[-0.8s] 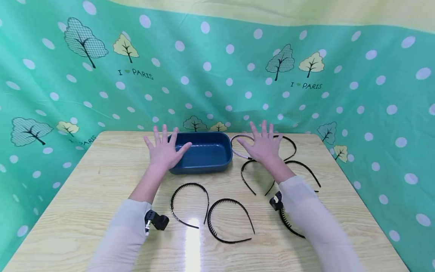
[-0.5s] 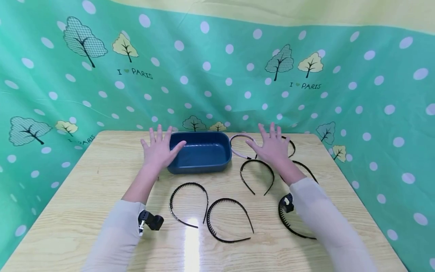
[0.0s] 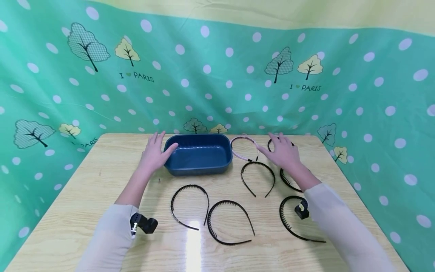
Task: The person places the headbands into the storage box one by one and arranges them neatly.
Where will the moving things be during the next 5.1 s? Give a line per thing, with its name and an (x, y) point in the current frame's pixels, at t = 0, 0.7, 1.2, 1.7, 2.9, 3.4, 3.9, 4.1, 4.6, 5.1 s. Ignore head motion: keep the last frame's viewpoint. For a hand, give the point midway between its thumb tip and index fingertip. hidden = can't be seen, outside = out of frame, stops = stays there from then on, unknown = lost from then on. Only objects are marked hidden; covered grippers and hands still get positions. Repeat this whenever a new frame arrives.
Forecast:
black toothed headband: (281, 212) (281, 212) (281, 212) (281, 212) (283, 209) (283, 210) (282, 209) (280, 209) (274, 204) (269, 197)
left hand: (166, 137) (163, 144) (162, 147) stops
right hand: (263, 139) (273, 165) (279, 180) (285, 190) (287, 201) (287, 202) (287, 202) (287, 202) (286, 197) (284, 191)

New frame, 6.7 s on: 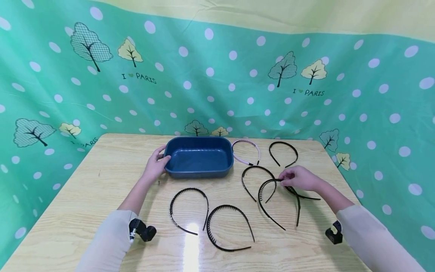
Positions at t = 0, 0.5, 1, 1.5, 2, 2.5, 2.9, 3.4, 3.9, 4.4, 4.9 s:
black toothed headband: (262, 188) (258, 184) (255, 179) (250, 174) (246, 166) (242, 161) (240, 157) (235, 151) (230, 147) (227, 144) (225, 141)
right hand: (279, 183) (276, 180) (273, 176) (269, 171) (265, 164) (262, 160) (259, 157) (254, 152) (249, 148) (246, 145) (244, 143)

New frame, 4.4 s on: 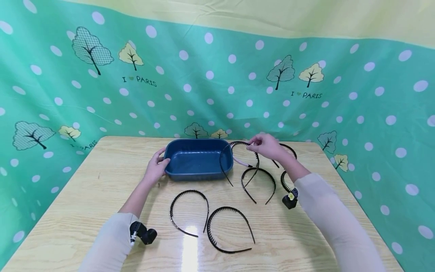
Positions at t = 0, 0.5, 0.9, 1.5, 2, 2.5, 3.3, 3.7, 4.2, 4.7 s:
black toothed headband: (227, 146) (225, 143) (222, 141) (217, 138) (213, 136) (209, 134) (204, 132) (198, 134) (189, 138) (186, 141)
right hand: (246, 147) (244, 144) (240, 143) (236, 140) (232, 139) (228, 138) (223, 137) (216, 139) (208, 143) (202, 146)

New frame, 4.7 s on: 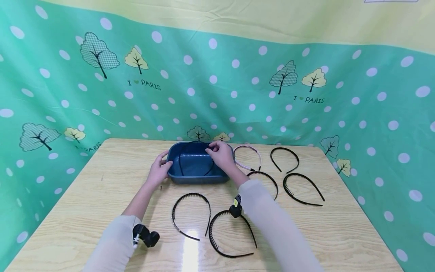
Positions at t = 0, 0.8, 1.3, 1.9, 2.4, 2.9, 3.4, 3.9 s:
black toothed headband: (189, 144) (185, 148) (185, 149) (184, 153) (185, 157) (186, 157) stops
right hand: (205, 148) (200, 152) (200, 153) (198, 156) (198, 157) (199, 156) (203, 154) (207, 154)

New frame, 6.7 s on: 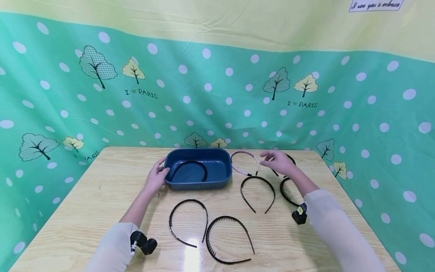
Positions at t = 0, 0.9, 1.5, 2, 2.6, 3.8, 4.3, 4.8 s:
right hand: (259, 160) (275, 165) (278, 166) (281, 168) (284, 173) (290, 178) stops

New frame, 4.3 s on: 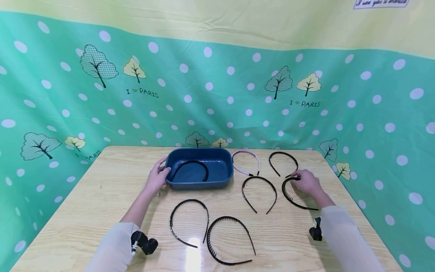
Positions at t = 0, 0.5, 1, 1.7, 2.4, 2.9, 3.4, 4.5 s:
black toothed headband: (285, 181) (285, 181) (285, 182) (288, 181) (285, 174) (281, 169) (278, 164) (269, 157)
right hand: (290, 179) (289, 180) (290, 181) (299, 179) (301, 175) (299, 172) (297, 169) (289, 165)

